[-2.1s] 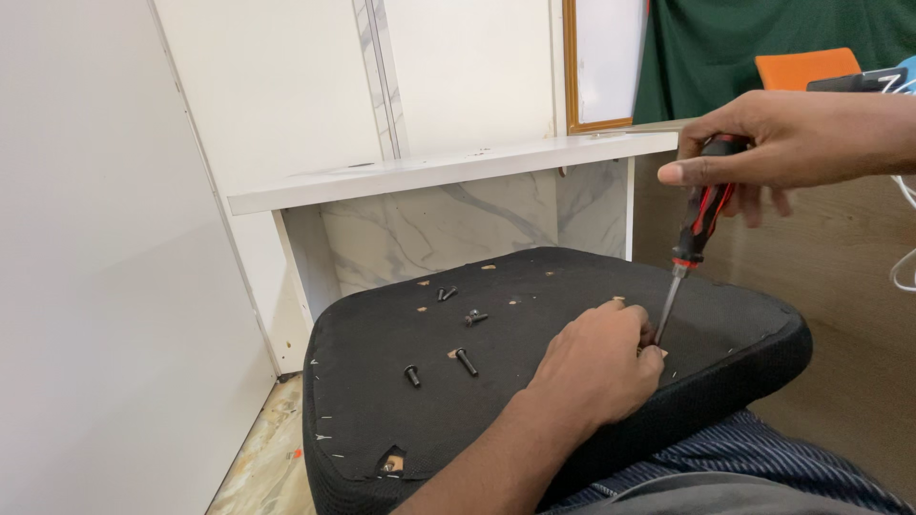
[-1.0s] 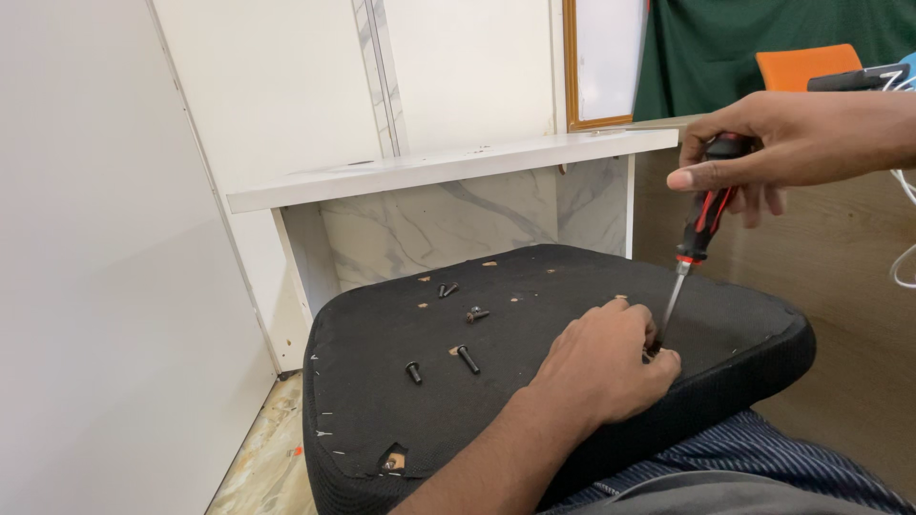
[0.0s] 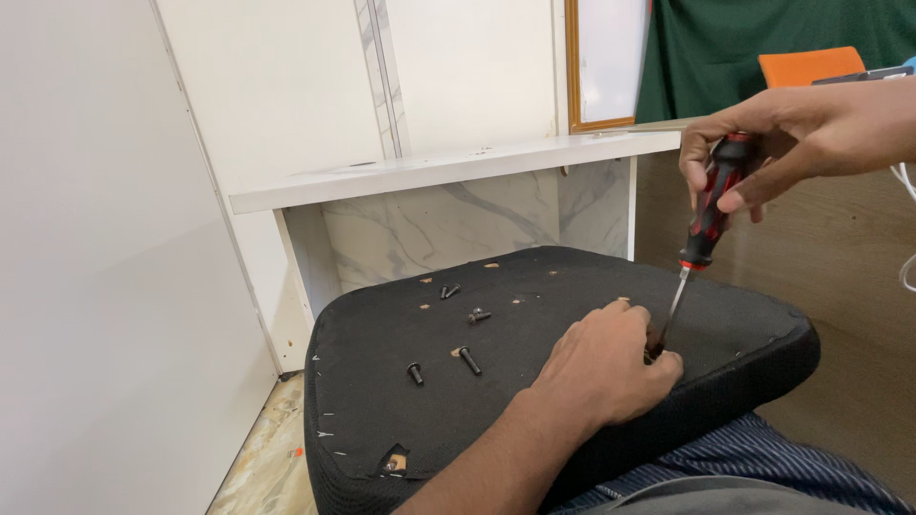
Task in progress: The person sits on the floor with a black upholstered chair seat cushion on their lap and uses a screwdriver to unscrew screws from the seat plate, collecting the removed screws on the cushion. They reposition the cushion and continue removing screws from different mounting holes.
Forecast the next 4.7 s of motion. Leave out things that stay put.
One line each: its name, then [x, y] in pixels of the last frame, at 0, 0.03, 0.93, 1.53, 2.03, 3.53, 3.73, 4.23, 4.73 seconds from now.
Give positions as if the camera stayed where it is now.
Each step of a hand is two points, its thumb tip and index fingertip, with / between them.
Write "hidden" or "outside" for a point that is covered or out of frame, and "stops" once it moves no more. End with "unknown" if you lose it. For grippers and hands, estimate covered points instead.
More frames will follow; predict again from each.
right hand: [705, 211]/[696, 189] [706, 210]/[695, 190] [690, 201]/[687, 186] [695, 206]/[685, 184] [697, 197]/[697, 181] [697, 203]/[703, 177] [701, 185]/[690, 164] [693, 206]/[685, 180] [690, 199]/[681, 178]

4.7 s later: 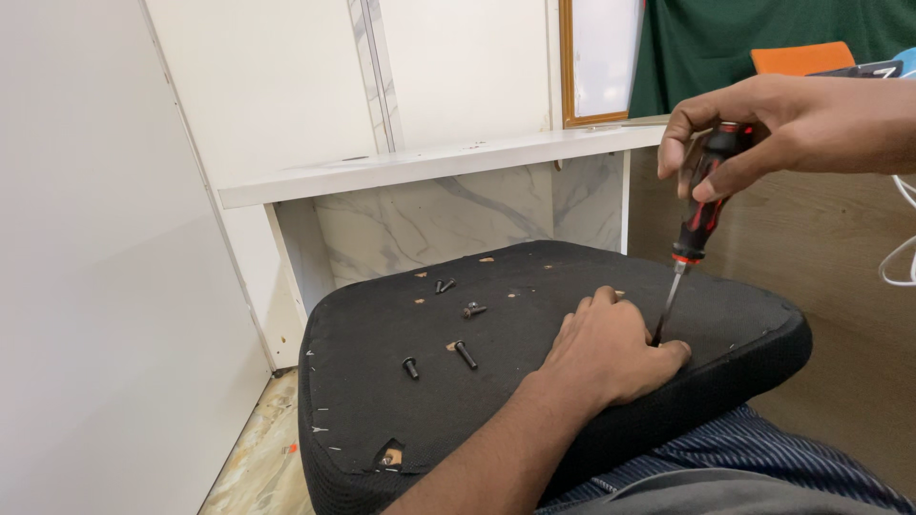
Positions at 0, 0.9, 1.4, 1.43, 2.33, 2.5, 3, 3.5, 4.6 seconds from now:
right hand: [686, 193]/[678, 172] [669, 195]/[683, 178] [683, 180]/[706, 170] [685, 181]/[701, 168] [690, 176]/[718, 169] [683, 191]/[696, 176] [686, 186]/[712, 173] [694, 179]/[721, 175] [688, 176]/[725, 170]

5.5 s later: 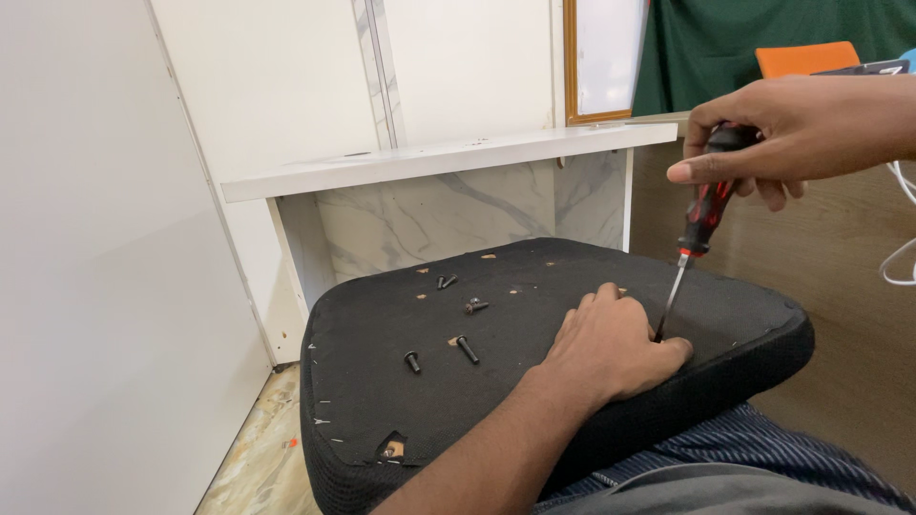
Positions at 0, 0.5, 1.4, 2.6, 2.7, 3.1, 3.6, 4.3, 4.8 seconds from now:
right hand: [691, 179]/[718, 173] [692, 183]/[698, 170] [709, 199]/[713, 176] [694, 188]/[709, 175] [697, 195]/[698, 175] [696, 193]/[706, 170] [703, 193]/[725, 174] [680, 193]/[694, 174] [698, 187]/[752, 171]

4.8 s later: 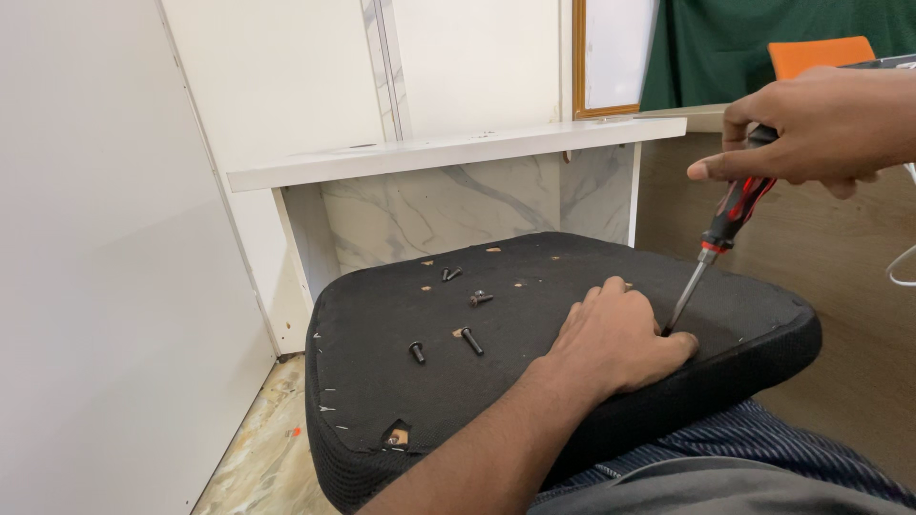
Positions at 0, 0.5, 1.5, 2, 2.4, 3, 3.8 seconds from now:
red and black screwdriver: [723, 229] [701, 228] [707, 225] [722, 229] [702, 226] [699, 225] [725, 181]
right hand: [707, 182]/[763, 166] [675, 171]/[696, 171] [690, 174]/[717, 163] [720, 185]/[753, 168] [716, 203]/[694, 171] [694, 200]/[693, 173] [737, 141]/[737, 126]

